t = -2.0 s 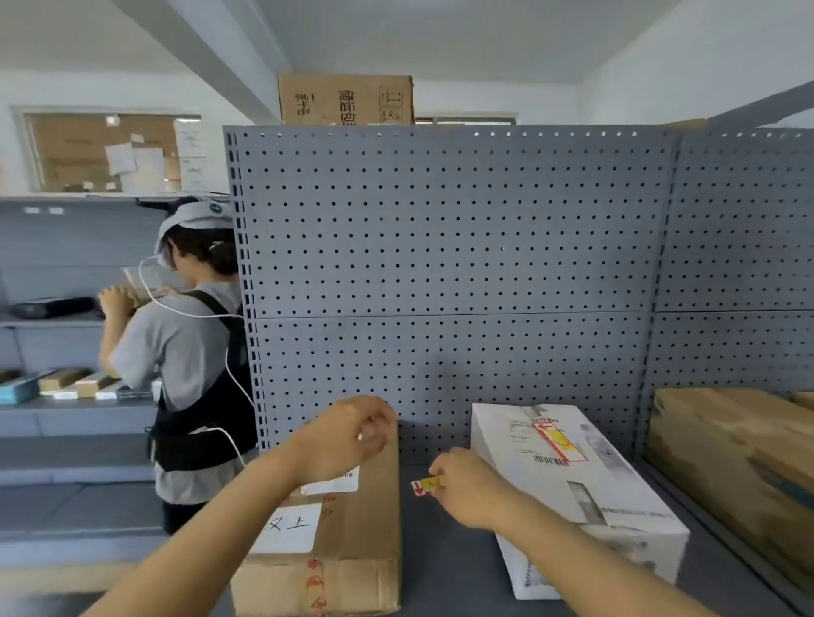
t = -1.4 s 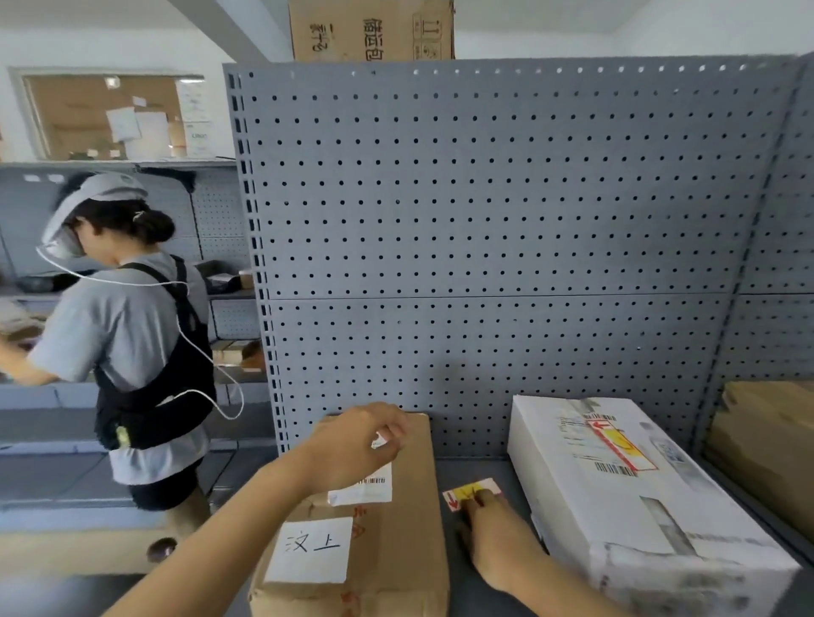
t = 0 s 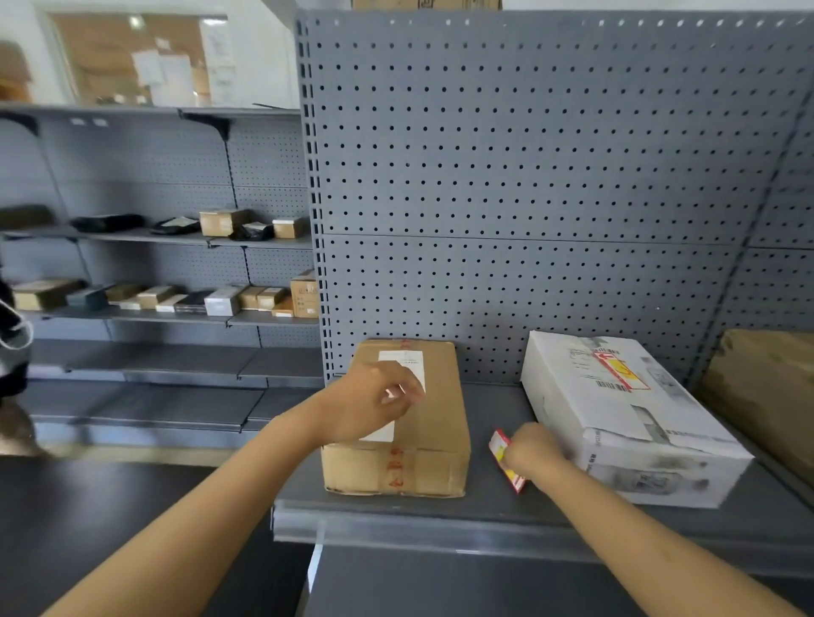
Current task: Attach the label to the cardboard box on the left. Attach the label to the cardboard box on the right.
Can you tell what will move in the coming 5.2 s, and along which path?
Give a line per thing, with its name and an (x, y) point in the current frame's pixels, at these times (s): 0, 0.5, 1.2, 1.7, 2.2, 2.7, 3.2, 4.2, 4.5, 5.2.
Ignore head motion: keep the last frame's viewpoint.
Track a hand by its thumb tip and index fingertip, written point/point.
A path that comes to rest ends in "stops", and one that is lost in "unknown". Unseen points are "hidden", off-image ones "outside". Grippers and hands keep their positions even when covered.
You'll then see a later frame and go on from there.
red and yellow label marked A: (506, 459) (489, 496) (399, 497) (384, 516) stops
red and yellow label marked B: hidden hidden hidden hidden hidden outside outside outside outside (785, 522)
left hand: (411, 395)/(424, 396) (393, 503)/(412, 508) (355, 563)/(375, 544) (357, 557)/(382, 526) (375, 570)/(391, 549) (579, 495)/(591, 486) outside outside outside (678, 540)/(689, 539)
right hand: (503, 457)/(515, 457) (506, 503)/(491, 491) (416, 507)/(403, 495) (399, 522)/(393, 518) (425, 528)/(414, 512) (651, 497)/(638, 492) outside outside outside (747, 529)/(745, 520)

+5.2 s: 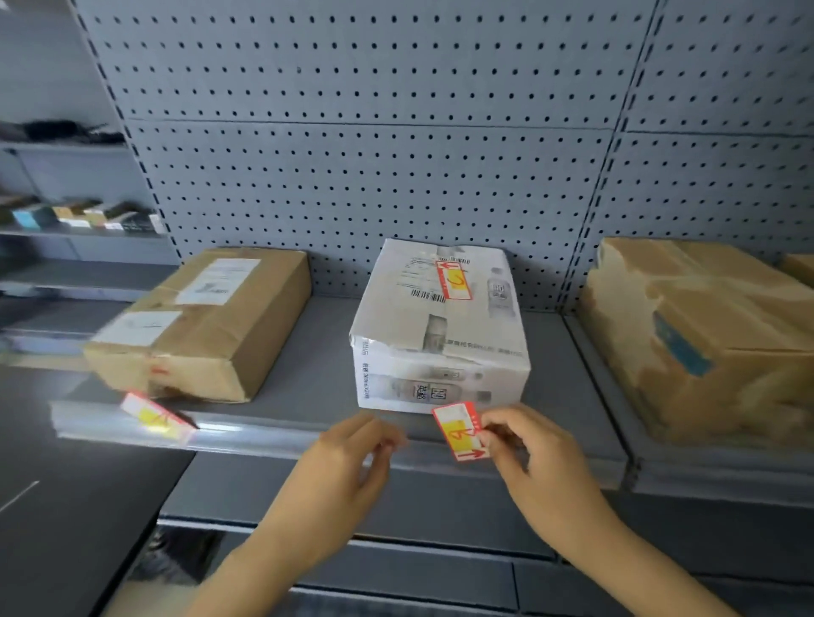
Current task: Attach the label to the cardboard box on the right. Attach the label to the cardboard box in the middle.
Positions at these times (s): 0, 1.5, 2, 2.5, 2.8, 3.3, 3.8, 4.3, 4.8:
red and yellow label marked B: (462, 431) (440, 439) (430, 442) stops
red and yellow label marked C: (454, 280) (454, 280) (454, 280) (454, 280) (454, 280) (459, 286) (467, 261) (601, 309) outside
left hand: (389, 446)/(405, 446) (398, 493)/(422, 464) (365, 472)/(385, 457) (363, 360)/(383, 355) (361, 264)/(378, 261) (392, 243)/(404, 243) (395, 247)/(403, 256) (494, 310)/(505, 316) (772, 578)/(771, 578)
right hand: (484, 438)/(471, 430) (459, 439)/(449, 429) (454, 451)/(443, 419) (487, 359)/(477, 355) (471, 285)/(443, 279) (476, 264)/(443, 267) (476, 252)/(460, 242) (635, 305)/(619, 299) outside

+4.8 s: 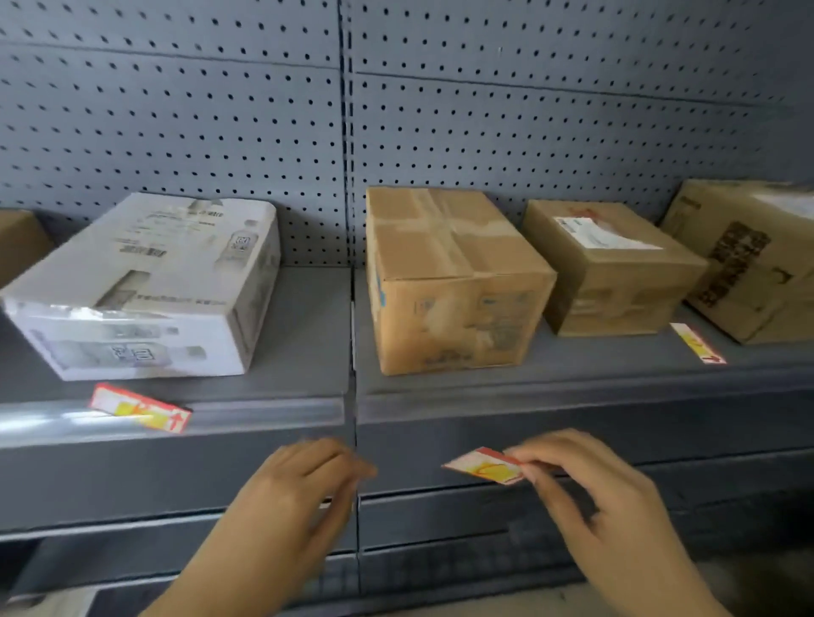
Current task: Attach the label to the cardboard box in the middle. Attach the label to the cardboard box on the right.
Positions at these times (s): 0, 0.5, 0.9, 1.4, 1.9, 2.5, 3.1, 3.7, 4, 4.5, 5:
red and yellow label marked C: (490, 466) (518, 433) (504, 378) (474, 372) (461, 377) (454, 401) (443, 401) stops
red and yellow label marked D: (697, 343) (697, 343) (697, 343) (697, 343) (697, 343) (697, 343) (697, 343) (697, 343) (697, 343) (683, 337) (680, 340)
left hand: (358, 474)/(377, 475) (450, 432)/(459, 425) (459, 413)/(470, 392) (436, 416)/(440, 394) (440, 435)/(452, 416) (443, 429)/(456, 406) (556, 396)/(568, 381) (705, 363)/(683, 357) (706, 363)/(687, 359) (705, 367)/(692, 362) (697, 378)/(689, 379)
right hand: (528, 461)/(502, 452) (555, 436)/(539, 422) (534, 378)/(526, 369) (505, 368)/(496, 358) (492, 370)/(482, 365) (483, 390)/(475, 387) (622, 382)/(616, 374) (793, 362)/(793, 349) (765, 346)/(758, 338) (680, 344)/(695, 338) (693, 352)/(690, 347)

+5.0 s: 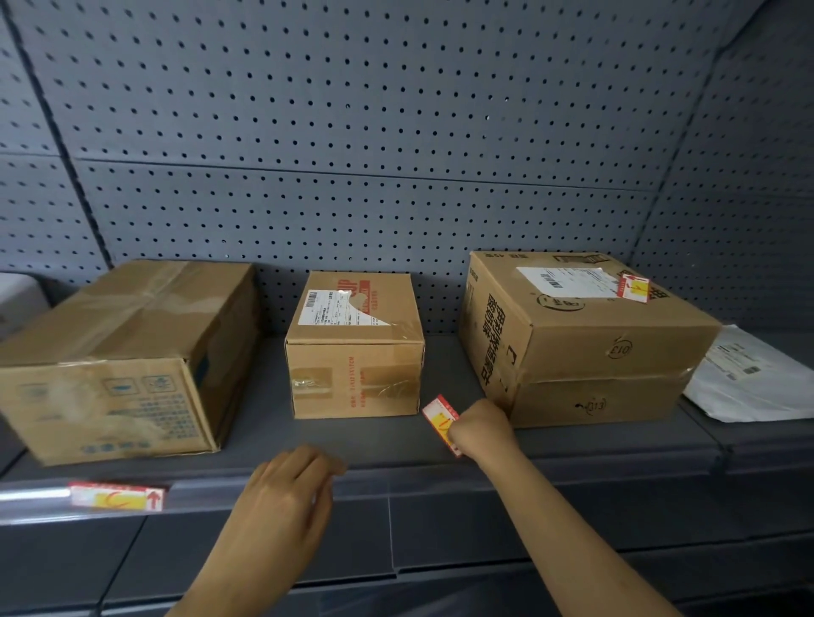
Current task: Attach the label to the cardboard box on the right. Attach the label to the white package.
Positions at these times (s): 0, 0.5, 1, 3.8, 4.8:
red and yellow label marked D: (445, 424) (407, 415) (361, 453) hidden hidden
left hand: (329, 481)/(345, 479) (321, 505)/(341, 495) (320, 536)/(344, 494) outside outside
right hand: (452, 437)/(457, 432) (423, 419)/(411, 409) (380, 454)/(370, 444) outside outside

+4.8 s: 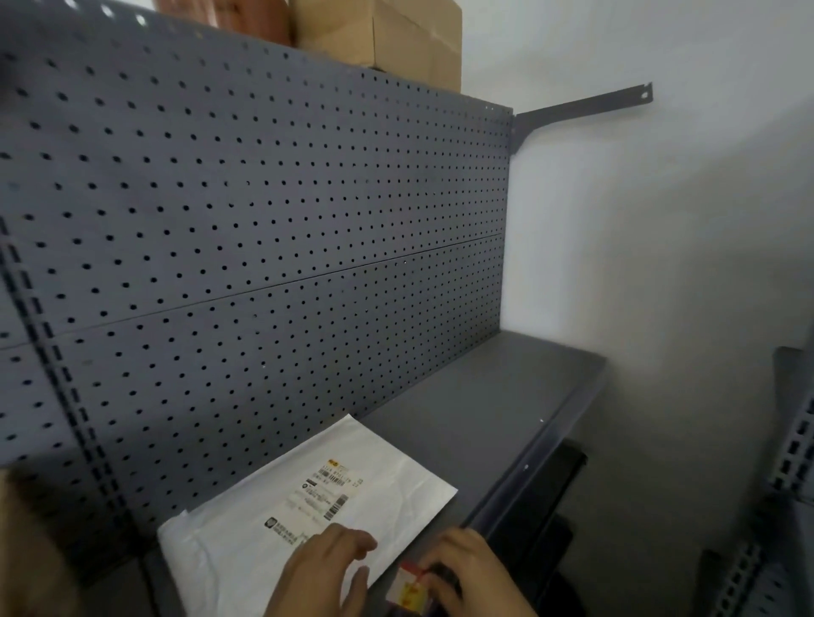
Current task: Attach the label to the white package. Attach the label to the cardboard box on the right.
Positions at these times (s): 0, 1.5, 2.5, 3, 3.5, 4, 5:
red and yellow label marked E: (410, 589) outside outside outside outside outside outside
right hand: (416, 581)/(407, 579) outside outside outside outside unknown

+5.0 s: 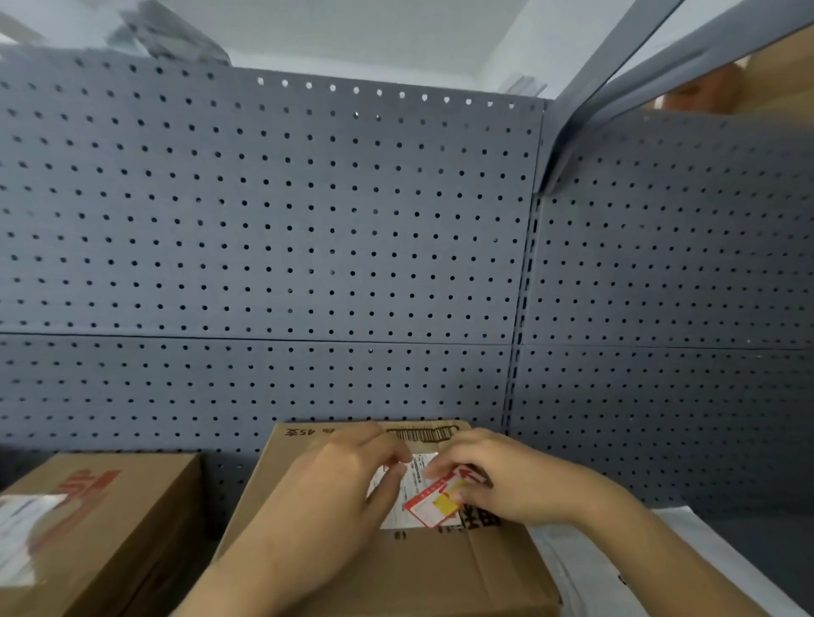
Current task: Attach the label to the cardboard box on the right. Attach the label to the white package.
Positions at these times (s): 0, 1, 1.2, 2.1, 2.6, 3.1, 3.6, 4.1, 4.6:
red and yellow label marked F: (441, 499) outside outside outside outside outside outside outside outside
left hand: (409, 463)/(419, 462) outside outside outside outside outside outside outside outside
right hand: (445, 483)/(418, 469) (718, 614)/(694, 604) outside outside outside outside outside outside outside

